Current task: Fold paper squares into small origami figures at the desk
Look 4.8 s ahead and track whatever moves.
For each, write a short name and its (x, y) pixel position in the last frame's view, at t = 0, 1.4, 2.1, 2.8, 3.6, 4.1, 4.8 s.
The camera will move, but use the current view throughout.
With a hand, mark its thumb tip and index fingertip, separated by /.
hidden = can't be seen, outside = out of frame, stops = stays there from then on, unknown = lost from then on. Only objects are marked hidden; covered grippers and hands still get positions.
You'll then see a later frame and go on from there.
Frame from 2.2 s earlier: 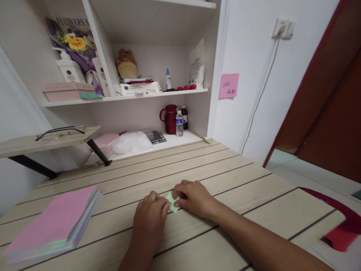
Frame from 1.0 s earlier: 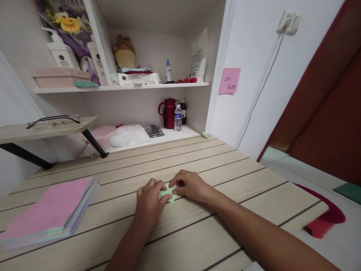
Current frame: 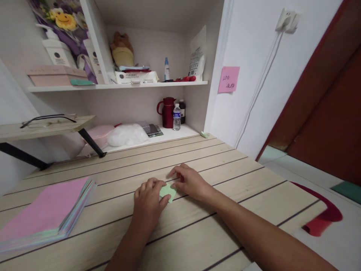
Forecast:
small green origami paper: (168, 193) (167, 192) (167, 193) (167, 193) (166, 194) (159, 180) (162, 177)
left hand: (165, 196)/(166, 187) (160, 191)/(163, 191) (161, 187)/(161, 191) (158, 192)/(164, 187) (157, 196)/(160, 180) (167, 184)/(160, 176) (160, 183)/(161, 181)
right hand: (174, 186)/(170, 179) (174, 192)/(168, 187) (168, 185)/(169, 182) (169, 184)/(164, 183) (170, 193)/(164, 182) (162, 181)/(167, 177) (167, 180)/(167, 179)

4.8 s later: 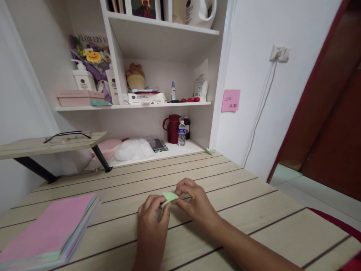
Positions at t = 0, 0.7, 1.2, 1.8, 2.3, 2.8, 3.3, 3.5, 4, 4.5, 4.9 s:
small green origami paper: (170, 197) (169, 196) (174, 216) (172, 215) (172, 213) (171, 211) (174, 219) (173, 216) stops
left hand: (167, 204)/(168, 201) (162, 202)/(168, 199) (168, 219)/(173, 222) (169, 213)/(166, 225) (167, 213)/(166, 219) (167, 213)/(165, 217) (170, 226)/(167, 219) (169, 224)/(167, 222) (167, 216)/(166, 224) (168, 213)/(164, 210) (164, 213)/(166, 209)
right hand: (174, 200)/(175, 200) (177, 196)/(174, 190) (180, 212)/(177, 216) (176, 214)/(179, 217) (175, 215)/(179, 212) (177, 211)/(175, 211) (178, 217)/(176, 208) (178, 220)/(177, 212) (174, 212)/(178, 214) (179, 212)/(173, 204) (181, 211)/(172, 211)

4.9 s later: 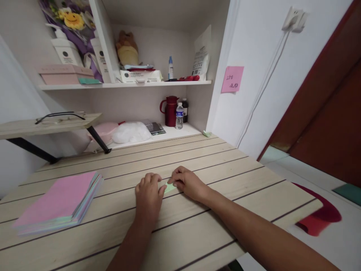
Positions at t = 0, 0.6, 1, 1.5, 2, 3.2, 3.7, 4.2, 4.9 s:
small green origami paper: (169, 187) (170, 188) (167, 187) (168, 182) (161, 174) (173, 185) (172, 183) (169, 182) (171, 178)
left hand: (161, 186)/(163, 182) (158, 201)/(170, 194) (163, 192)/(161, 191) (163, 185)/(165, 183) (160, 178)/(160, 179) (168, 182)/(170, 186) (169, 182)/(172, 188) (167, 179)/(168, 181) (165, 180)/(165, 171)
right hand: (176, 184)/(168, 184) (173, 188)/(168, 185) (174, 188)/(168, 183) (171, 184)/(168, 181) (168, 175)/(171, 183) (171, 180)/(173, 183) (170, 177)/(171, 181) (171, 180)/(170, 180) (172, 181)/(166, 179)

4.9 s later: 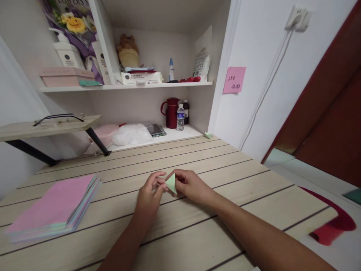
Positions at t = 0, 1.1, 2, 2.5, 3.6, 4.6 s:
small green origami paper: (171, 183) (167, 182) (160, 180) (165, 182) (173, 170) (169, 173)
left hand: (165, 184)/(165, 175) (168, 184)/(171, 179) (160, 178)/(160, 178) (163, 180)/(166, 189) (161, 176)/(164, 177) (162, 178)/(166, 181)
right hand: (172, 186)/(166, 183) (175, 182)/(169, 182) (162, 192)/(163, 184) (161, 193)/(170, 198) (175, 170)/(176, 173) (171, 172)/(172, 174)

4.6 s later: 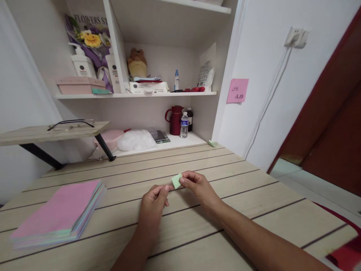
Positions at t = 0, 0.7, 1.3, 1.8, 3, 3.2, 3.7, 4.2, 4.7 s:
small green origami paper: (177, 181) (174, 187) (174, 187) (176, 187) (179, 188) (176, 189) (172, 194) (174, 192) (169, 196)
left hand: (169, 186)/(172, 189) (170, 184)/(167, 203) (170, 185)/(170, 195) (168, 183)/(169, 197) (179, 191)/(179, 189) (161, 183)/(159, 183) (166, 195)/(164, 192) (170, 200)/(167, 191) (169, 199)/(169, 197)
right hand: (179, 179)/(179, 182) (180, 183)/(174, 185) (177, 188)/(173, 173) (180, 187)/(176, 186) (184, 184)/(178, 171) (187, 180)/(181, 169) (175, 192)/(176, 186) (176, 198)/(179, 186) (172, 195)/(177, 202)

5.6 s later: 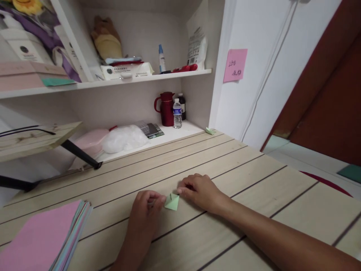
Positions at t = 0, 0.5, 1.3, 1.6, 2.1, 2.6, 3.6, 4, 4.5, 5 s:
small green origami paper: (172, 202) (164, 206) (166, 196) (175, 187) (185, 173) (177, 185) (177, 185) (178, 186) (178, 191) (181, 189)
left hand: (162, 198)/(160, 201) (165, 215)/(161, 201) (164, 193)/(162, 195) (172, 184)/(168, 186) (166, 185)/(170, 189) (166, 185)/(173, 192) (172, 188)/(174, 187) (171, 188)/(173, 186) (174, 188)/(177, 188) (163, 183)/(171, 179)
right hand: (177, 192)/(181, 195) (174, 212)/(170, 209) (177, 193)/(173, 178) (175, 190)/(177, 186) (187, 174)/(188, 174) (179, 182)/(180, 183) (186, 185)/(177, 183) (184, 188)/(180, 169) (185, 187)/(181, 187) (186, 180)/(186, 178)

